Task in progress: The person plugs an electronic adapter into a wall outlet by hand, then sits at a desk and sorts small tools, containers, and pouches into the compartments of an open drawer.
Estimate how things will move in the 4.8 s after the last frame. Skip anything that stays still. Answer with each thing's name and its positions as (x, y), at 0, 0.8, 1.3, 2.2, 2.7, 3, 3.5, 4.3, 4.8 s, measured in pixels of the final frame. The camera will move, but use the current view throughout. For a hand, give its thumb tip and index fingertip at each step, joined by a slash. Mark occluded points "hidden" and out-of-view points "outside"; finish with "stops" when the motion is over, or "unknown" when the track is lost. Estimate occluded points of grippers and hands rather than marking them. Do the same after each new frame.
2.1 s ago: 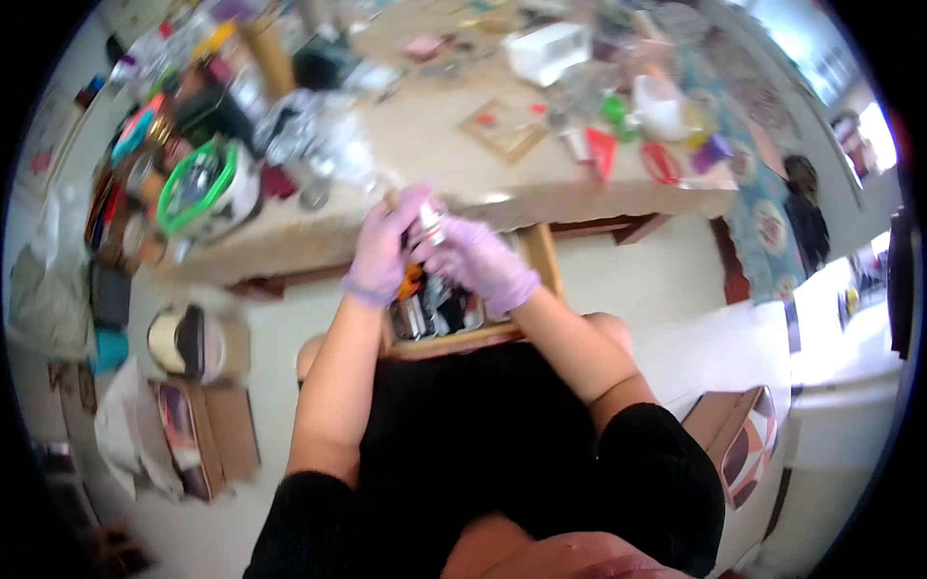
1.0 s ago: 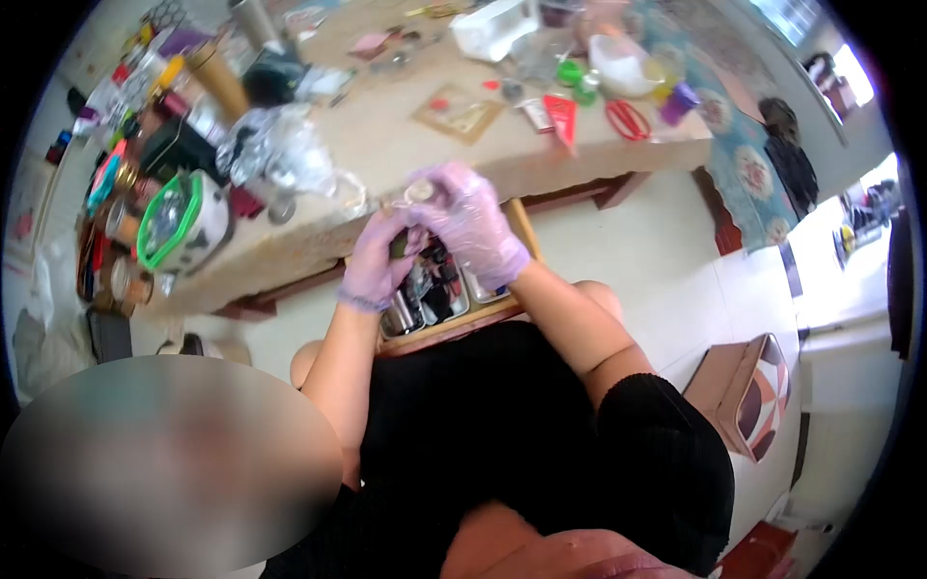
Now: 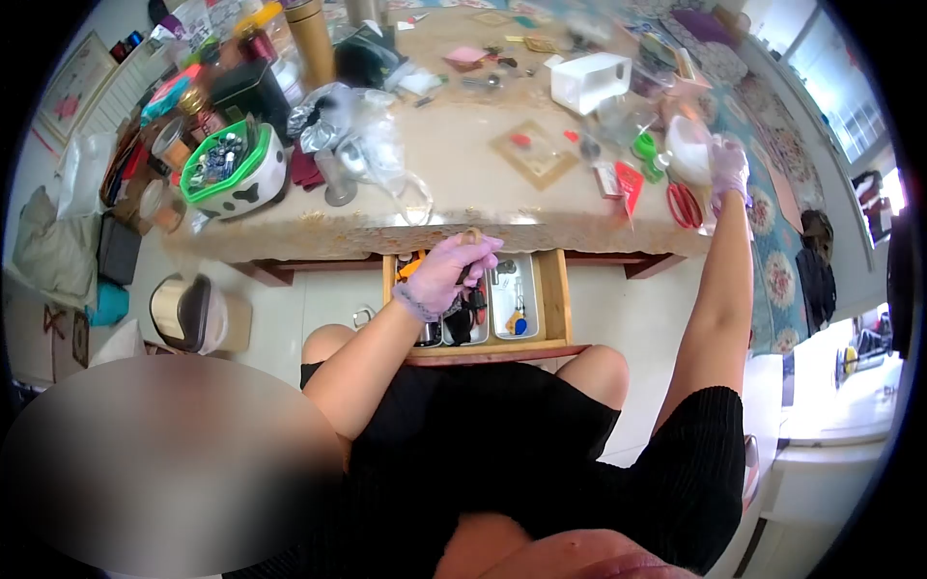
small shiny metal piece: (717, 143) (487, 80) (494, 151) (502, 266) hidden hidden hidden hidden hidden
round green metal-rimmed case: (466, 266) hidden hidden (440, 252) (450, 240) (456, 254) (455, 278) (459, 279) (458, 268)
left hand: (487, 243)/(499, 246) (494, 263)/(499, 238) (426, 205)/(436, 196) (446, 222)/(466, 220) (441, 217)/(476, 213) (451, 224)/(483, 229) (468, 243)/(485, 236) (470, 241)/(488, 243) (473, 233)/(491, 230)
right hand: (716, 139)/(721, 143) (483, 89)/(492, 65) (491, 58)/(506, 66) (507, 286)/(507, 258) (505, 278)/(494, 257) (498, 302)/(492, 280) (493, 341)/(496, 315) (547, 270)/(542, 246) (615, 132)/(608, 117)

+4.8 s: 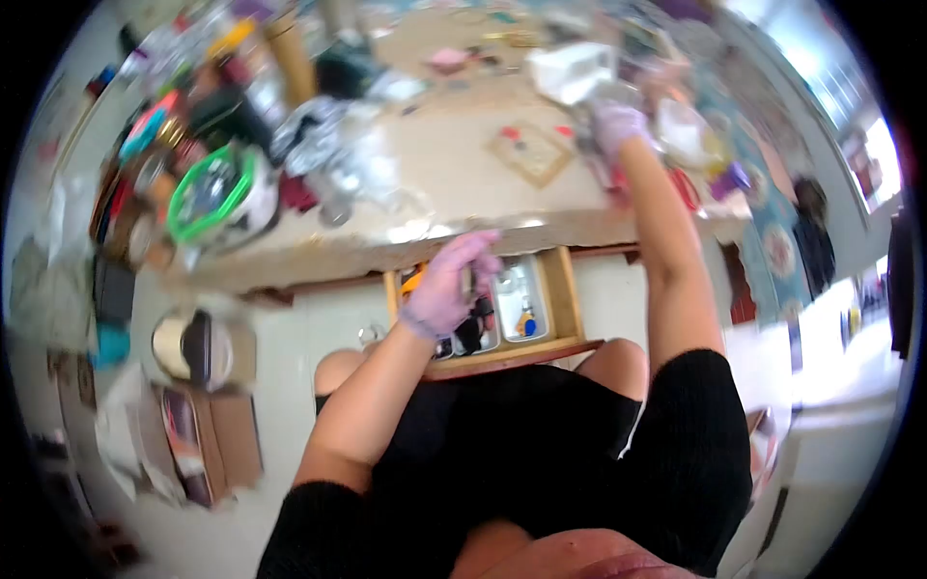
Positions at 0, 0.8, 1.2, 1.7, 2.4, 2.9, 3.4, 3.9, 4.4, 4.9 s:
round green metal-rimmed case: (468, 281) (451, 270) (442, 279) (467, 274) (428, 256) hidden hidden hidden hidden hidden
clear plastic pouch: (614, 101) (712, 166) (567, 294) (528, 305) (539, 309) (524, 319) (521, 314) (561, 290) (551, 296) (521, 299)
left hand: (480, 244)/(497, 238) (456, 232)/(473, 228) (451, 240)/(463, 235) (490, 286)/(490, 273) (442, 261)/(444, 259) (405, 228)/(417, 233) (415, 227)/(432, 234) (453, 245)/(464, 242) (462, 250)/(472, 247) (470, 255)/(478, 250)
right hand: (606, 123)/(597, 107) (686, 173)/(686, 135) (616, 309)/(610, 293) (567, 326)/(567, 302) (555, 316)/(566, 307) (540, 319)/(544, 318) (538, 316)/(540, 316) (573, 293)/(578, 288) (562, 301)/(568, 295) (546, 310)/(539, 276)

